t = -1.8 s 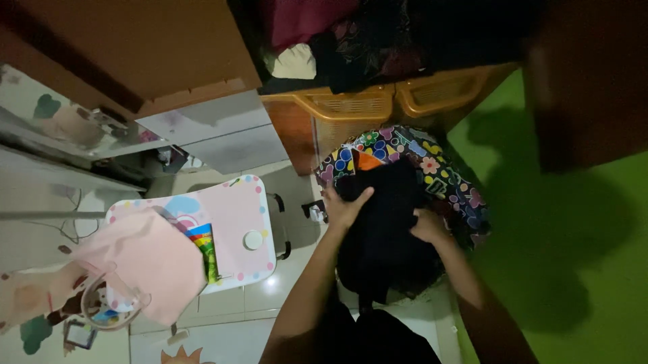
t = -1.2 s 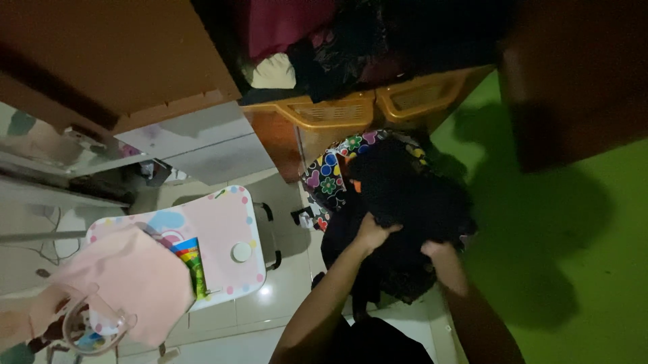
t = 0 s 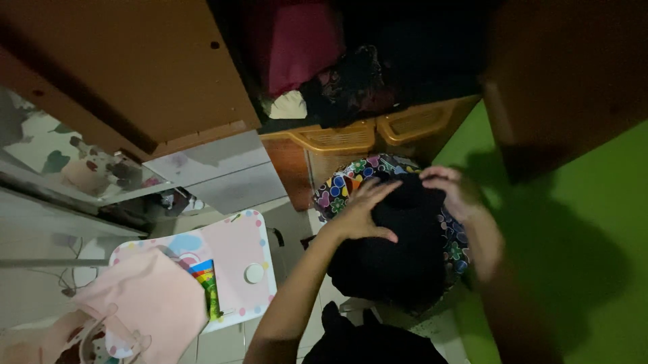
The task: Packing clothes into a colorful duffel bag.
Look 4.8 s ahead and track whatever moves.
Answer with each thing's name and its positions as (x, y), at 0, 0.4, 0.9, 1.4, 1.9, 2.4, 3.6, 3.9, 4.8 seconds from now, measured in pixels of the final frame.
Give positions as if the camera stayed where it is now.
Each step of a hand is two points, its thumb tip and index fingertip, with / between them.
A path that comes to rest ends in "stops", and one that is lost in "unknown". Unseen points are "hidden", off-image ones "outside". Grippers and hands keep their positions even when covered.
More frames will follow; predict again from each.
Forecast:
black garment: (395, 241) (405, 193) (448, 127) (458, 61) (432, 87) (435, 170) (450, 85) (408, 153) (401, 130)
left hand: (396, 244)/(398, 186) (383, 110)/(375, 103) (329, 114)/(323, 94) outside outside outside (341, 122)/(360, 101) (340, 105)/(366, 108) (326, 58)/(372, 67)
right hand: (434, 193)/(425, 179) (474, 112)/(474, 104) outside outside outside (580, 22)/outside outside (559, 14)/(521, 63) (480, 66)/(487, 45)

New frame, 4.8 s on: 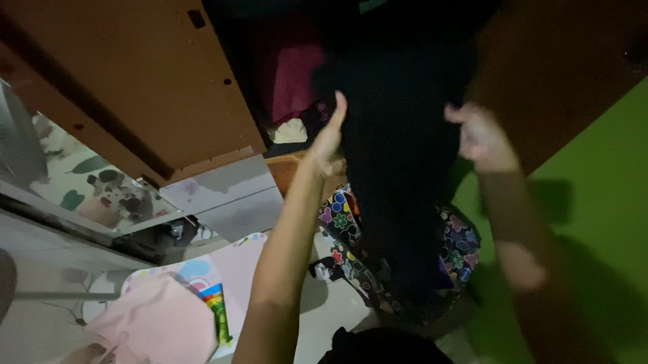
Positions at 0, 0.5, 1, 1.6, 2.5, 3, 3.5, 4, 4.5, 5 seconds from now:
black garment: (397, 152) (393, 163) (388, 174) (398, 208) (373, 257) (370, 264) (372, 267) (386, 215) (367, 201) (390, 213)
left hand: (331, 96)/(369, 101) (352, 112)/(357, 114) (361, 120)/(364, 112) (350, 234)/(328, 209) (357, 283)/(329, 282) (352, 283)/(341, 284) (338, 275)/(345, 280) (295, 228)/(331, 235) (342, 214)/(337, 191) (358, 211)/(336, 205)
right hand: (457, 97)/(461, 80) (462, 104)/(481, 71) (427, 147)/(447, 98) (444, 156)/(442, 171) (392, 260)/(392, 249) (352, 292)/(346, 285) (404, 259)/(397, 270) (406, 227)/(399, 203) (404, 258)/(380, 226) (420, 185)/(417, 190)

